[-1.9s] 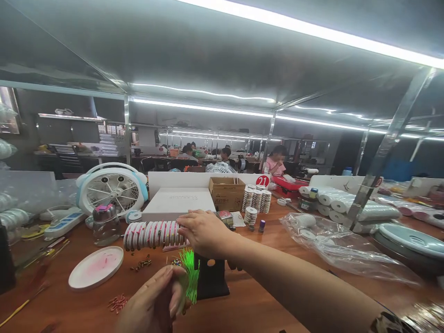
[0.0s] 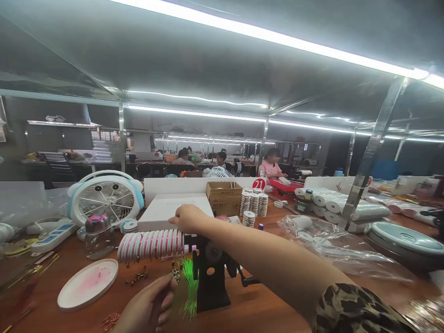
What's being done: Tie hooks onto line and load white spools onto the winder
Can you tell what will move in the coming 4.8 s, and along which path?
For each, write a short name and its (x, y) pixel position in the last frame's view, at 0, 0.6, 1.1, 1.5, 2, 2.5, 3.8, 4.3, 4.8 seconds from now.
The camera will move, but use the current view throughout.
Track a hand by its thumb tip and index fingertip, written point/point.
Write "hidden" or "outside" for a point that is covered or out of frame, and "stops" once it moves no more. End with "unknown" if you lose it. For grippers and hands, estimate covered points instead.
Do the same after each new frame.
row of white spools with pink stripes: (151, 244) (152, 244) (150, 245) (154, 241) (156, 243) (160, 242) (154, 250) stops
right hand: (170, 221)/(177, 225) (169, 227)/(175, 236) (172, 228)/(176, 233) (182, 218)/(178, 219) (186, 230)/(181, 218) (183, 239)/(182, 218) (181, 231)/(180, 234) (186, 222)/(183, 224) (183, 225)/(183, 230)

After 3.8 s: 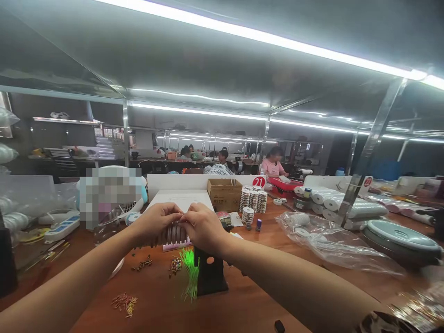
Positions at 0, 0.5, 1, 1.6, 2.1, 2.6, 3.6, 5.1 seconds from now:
left hand: (184, 215)/(183, 222) (187, 218)/(183, 223) (186, 224)/(185, 226) (180, 217)/(183, 210) (180, 214)/(187, 210) (180, 213)/(187, 212) (183, 226)/(189, 220) (192, 224)/(191, 226)
right hand: (184, 221)/(182, 224) (188, 213)/(185, 215) (185, 216)/(185, 221) (184, 223)/(184, 225) (185, 221)/(182, 223) (184, 222)/(180, 224) (204, 216)/(193, 199) (193, 213)/(192, 217)

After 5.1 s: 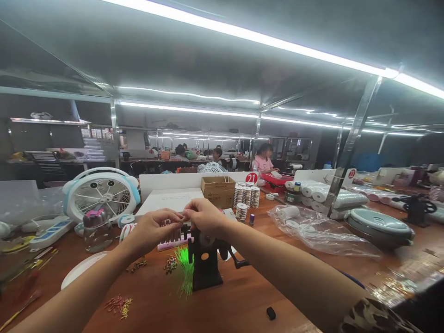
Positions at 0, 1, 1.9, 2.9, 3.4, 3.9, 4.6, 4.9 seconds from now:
left hand: (183, 223)/(183, 225) (184, 224)/(184, 226) (180, 202)/(181, 209) (179, 203)/(181, 208) (178, 201)/(182, 206) (156, 237)/(162, 227) (164, 242)/(170, 239) (165, 236)/(171, 232)
right hand: (185, 212)/(184, 216) (182, 221)/(182, 225) (181, 223)/(178, 224) (187, 230)/(171, 233) (173, 241)/(167, 229) (173, 217)/(178, 225) (176, 219)/(175, 228) (177, 220)/(177, 229)

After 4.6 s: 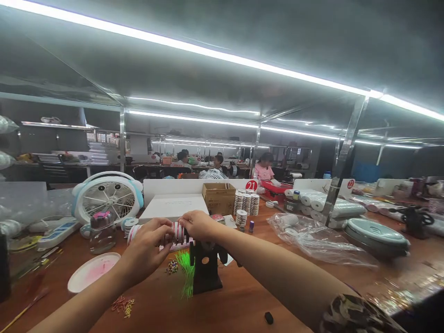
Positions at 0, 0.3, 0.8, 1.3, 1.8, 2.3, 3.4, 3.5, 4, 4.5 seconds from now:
left hand: (169, 242)/(174, 240) (170, 236)/(176, 232) (169, 229)/(176, 227) (171, 216)/(172, 222) (177, 225)/(179, 228) (177, 225)/(180, 229) (177, 211)/(176, 215) (178, 211)/(176, 217) (178, 211)/(175, 217) (170, 212)/(175, 213)
right hand: (180, 221)/(179, 229) (181, 222)/(180, 231) (182, 218)/(184, 227) (173, 227)/(174, 228) (179, 217)/(179, 223) (178, 219)/(178, 224) (176, 226)/(173, 227) (176, 226)/(173, 226) (176, 228)/(172, 229) (185, 234)/(169, 236)

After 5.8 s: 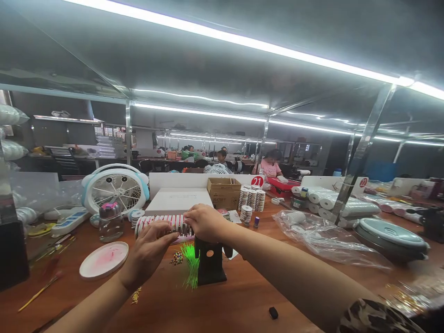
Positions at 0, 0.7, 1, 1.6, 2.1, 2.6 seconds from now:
left hand: (167, 241)/(179, 237) (173, 224)/(181, 225) (177, 219)/(183, 220) (177, 231)/(179, 216) (173, 228)/(180, 209) (174, 229)/(180, 211)
right hand: (186, 221)/(188, 226) (181, 208)/(180, 211) (180, 213)/(178, 218) (177, 218)/(178, 221) (177, 219)/(175, 217) (178, 221)/(174, 218)

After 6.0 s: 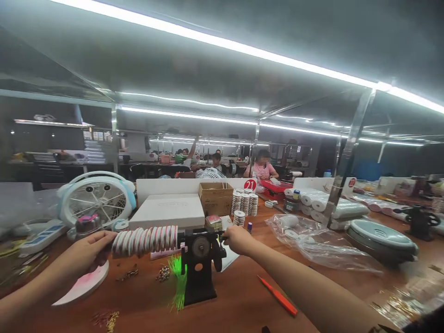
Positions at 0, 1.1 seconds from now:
right hand: (227, 245)/(223, 245) (171, 265)/(165, 227)

